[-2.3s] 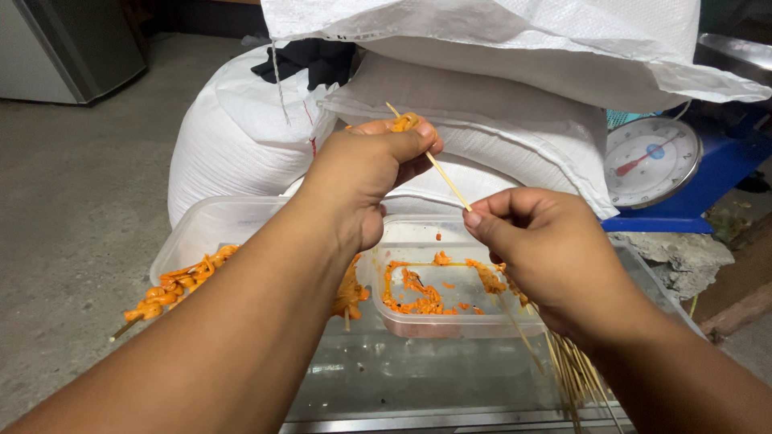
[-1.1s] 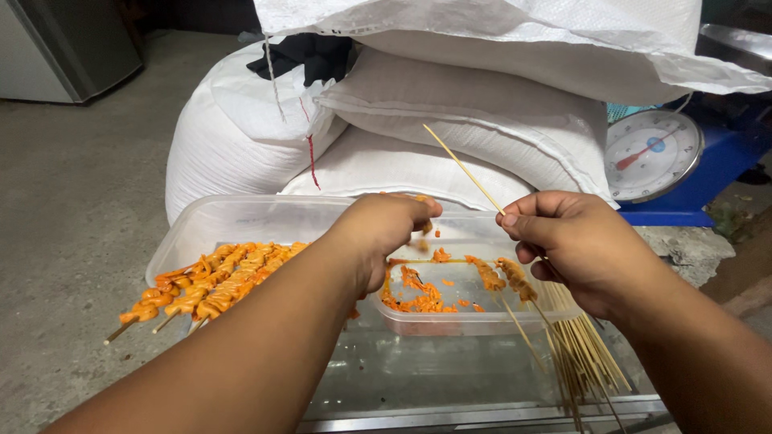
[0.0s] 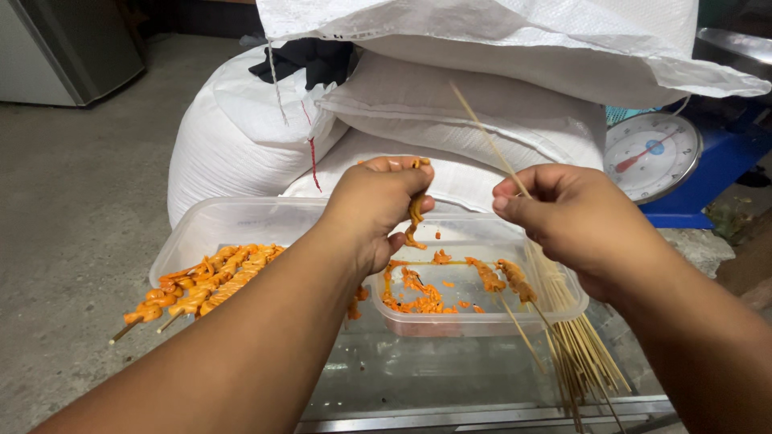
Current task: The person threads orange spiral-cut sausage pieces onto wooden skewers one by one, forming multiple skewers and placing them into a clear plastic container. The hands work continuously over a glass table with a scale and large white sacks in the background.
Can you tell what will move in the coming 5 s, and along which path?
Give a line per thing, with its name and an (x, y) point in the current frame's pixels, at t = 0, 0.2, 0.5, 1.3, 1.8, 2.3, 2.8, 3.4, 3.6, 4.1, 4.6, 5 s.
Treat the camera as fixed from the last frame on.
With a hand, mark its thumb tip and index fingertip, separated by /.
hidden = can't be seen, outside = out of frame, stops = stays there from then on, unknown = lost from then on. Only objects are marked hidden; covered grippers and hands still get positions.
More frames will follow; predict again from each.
bare wooden skewer: (521, 189) (505, 177) (490, 166) (494, 170) (503, 170) (530, 203) (534, 217) (519, 203) (494, 216) (499, 194) (525, 218) (514, 232)
loose orange meat strip: (416, 207) (431, 209) (443, 202) (454, 214) (426, 232) (416, 213) (423, 208) (404, 201) (407, 213) (396, 243) (408, 285) (408, 285)
left hand: (432, 169)/(430, 170) (445, 176)/(449, 175) (449, 187)/(445, 174) (470, 195)/(469, 201) (401, 178)/(405, 181) (356, 167)/(356, 163) (341, 163)/(344, 157) (406, 169)/(408, 173) (417, 182)/(415, 179) (425, 197)/(425, 190) (411, 229)/(425, 219) (420, 223)/(416, 209)
right hand: (495, 204)/(493, 203) (477, 193)/(477, 198) (459, 184)/(460, 181) (476, 188)/(479, 193) (487, 187)/(493, 196) (509, 221)/(518, 229) (516, 238)/(519, 242) (493, 220)/(497, 225) (466, 236)/(469, 243) (485, 206)/(472, 208) (509, 234)/(499, 232) (504, 245)/(495, 250)

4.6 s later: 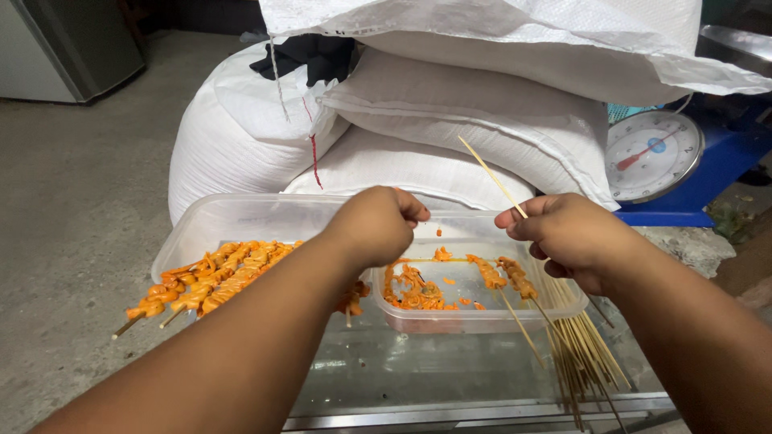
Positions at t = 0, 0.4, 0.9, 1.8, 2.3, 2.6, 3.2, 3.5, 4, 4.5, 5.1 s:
bare wooden skewer: (525, 217) (511, 231) (513, 252) (540, 270) (548, 270) (552, 271) (553, 271) (549, 272) (551, 273) (556, 269) (557, 272)
skewer with short dark-orange spiral: (507, 303) (507, 303) (507, 303) (507, 303) (507, 303) (506, 305) (419, 263) (454, 233) (442, 251) (431, 263) (417, 280)
skewer with long pale-orange spiral: (540, 307) (540, 307) (540, 307) (540, 307) (540, 307) (540, 307) (540, 307) (540, 307) (540, 307) (540, 307) (514, 311)
left hand: (411, 227)/(425, 218) (420, 222)/(416, 208) (424, 314)/(443, 323) (414, 287)/(431, 296) (457, 276)/(430, 268) (509, 298)/(484, 306) (431, 255)/(436, 252) (458, 236)/(466, 220) (439, 243)/(450, 234) (481, 294)/(499, 292) (509, 320)/(518, 316)
right hand: (510, 233)/(499, 230) (505, 243)/(495, 248) (508, 267)/(494, 264) (529, 261)/(520, 255) (536, 256)/(525, 252) (533, 262)/(523, 255) (538, 258)/(530, 249) (538, 258)/(528, 249) (539, 257)/(529, 250) (538, 256)/(530, 246) (540, 256)/(532, 244)

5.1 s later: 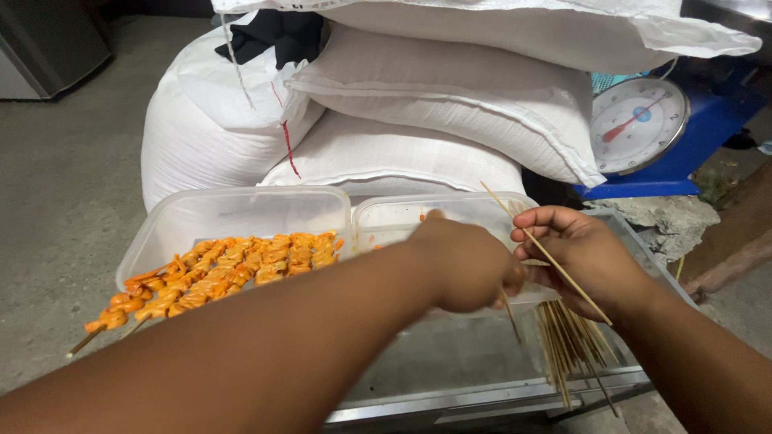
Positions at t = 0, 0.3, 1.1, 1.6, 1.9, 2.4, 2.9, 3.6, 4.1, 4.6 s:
bare wooden skewer: (545, 253) (543, 253) (518, 263) (465, 308) (465, 308) hidden hidden hidden hidden hidden
skewer with short dark-orange spiral: (401, 267) (393, 277) (418, 267) (423, 251) (444, 265) (448, 256) (458, 198) (433, 186) (438, 195) (433, 193)
skewer with long pale-orange spiral: (503, 295) (421, 276) (416, 268) (419, 254) (438, 261) (439, 242) (419, 211) (424, 199) stops
left hand: (499, 303)/(508, 298) (414, 276)/(435, 272) (434, 262)/(429, 267) (428, 237)/(434, 246) (444, 255)/(434, 239) (446, 249)/(422, 213) (432, 223)/(396, 184) (441, 207)/(413, 176) (346, 100)/(343, 92) (356, 95)/(370, 98)
right hand: (529, 235)/(520, 224) (528, 235)/(521, 225) (507, 251)/(501, 262) (481, 248)/(480, 254) (449, 265)/(473, 290) (447, 278)/(454, 290) (454, 239)/(458, 248) (446, 235)/(439, 236) (463, 243)/(450, 250) (454, 245)/(444, 243)

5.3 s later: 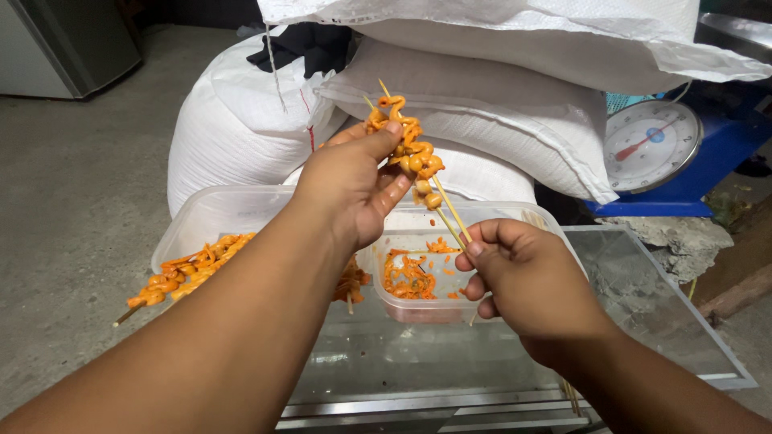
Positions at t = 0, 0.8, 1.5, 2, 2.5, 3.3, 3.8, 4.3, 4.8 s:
skewer with short dark-orange spiral: (444, 197) (441, 204) (447, 196) (458, 194) (449, 197) (464, 197) (461, 193) (454, 205) (462, 200)
left hand: (394, 125)/(396, 124) (386, 135)/(396, 139) (409, 155)/(412, 156) (436, 177)/(432, 170) (429, 181)/(423, 175) (420, 158)/(419, 158) (419, 172)/(415, 160) (425, 172)/(425, 158) (395, 155)/(389, 141)
right hand: (471, 247)/(459, 250) (462, 256)/(458, 258) (463, 251)/(458, 248) (473, 247)/(466, 236) (462, 249)/(458, 246) (482, 231)/(467, 239) (477, 241)/(478, 235) (464, 240)/(463, 245) (472, 247)/(470, 243)

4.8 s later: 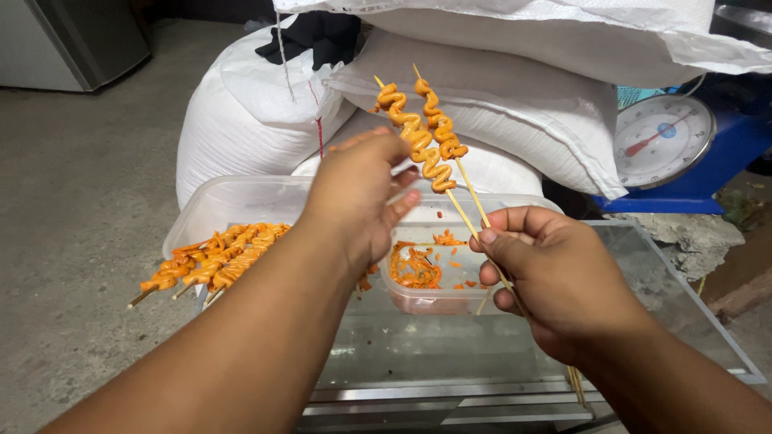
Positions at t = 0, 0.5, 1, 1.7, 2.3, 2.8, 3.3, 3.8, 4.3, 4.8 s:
left hand: (405, 144)/(398, 130) (372, 91)/(379, 104) (412, 129)/(414, 139) (396, 118)/(405, 127) (419, 141)/(425, 153) (421, 147)/(429, 158) (427, 142)/(435, 148) (455, 179)/(448, 181) (441, 168)/(438, 164) (442, 166)/(437, 167)

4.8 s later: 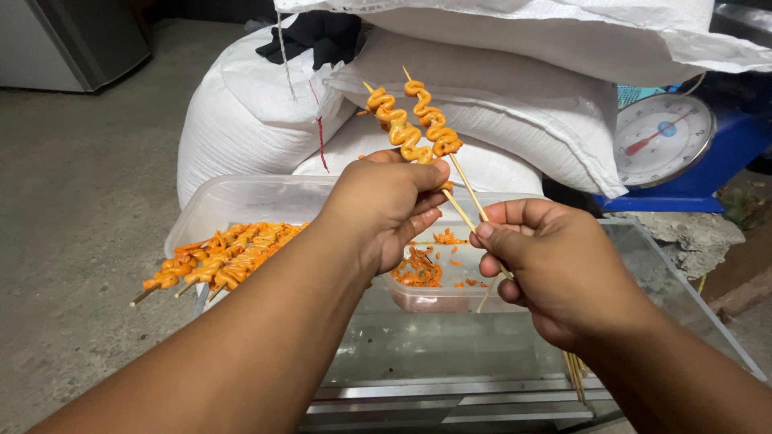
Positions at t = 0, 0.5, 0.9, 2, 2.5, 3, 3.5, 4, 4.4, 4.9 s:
skewer with short dark-orange spiral: (468, 186) (458, 187) (461, 195) (431, 266) (431, 281) stops
skewer with long pale-orange spiral: (448, 194) (439, 197) (433, 205) (421, 219) (427, 208) (440, 188) (439, 191) (437, 188) (447, 181) (451, 179)
left hand: (442, 166)/(437, 167) (404, 114)/(412, 114) (404, 154)/(400, 145) (394, 156)/(398, 157) (404, 151)/(402, 141) (371, 114)/(371, 117) (390, 114)/(386, 111) (374, 118)/(380, 119) (407, 130)/(411, 138) (413, 136)/(420, 145)
right hand: (479, 234)/(477, 228) (472, 232)/(474, 231) (475, 233)/(475, 235) (441, 291)/(434, 284) (440, 245)/(438, 246) (457, 228)/(447, 230) (459, 228)/(454, 223) (456, 227)/(446, 225) (462, 221)/(457, 217) (466, 216)/(464, 220)

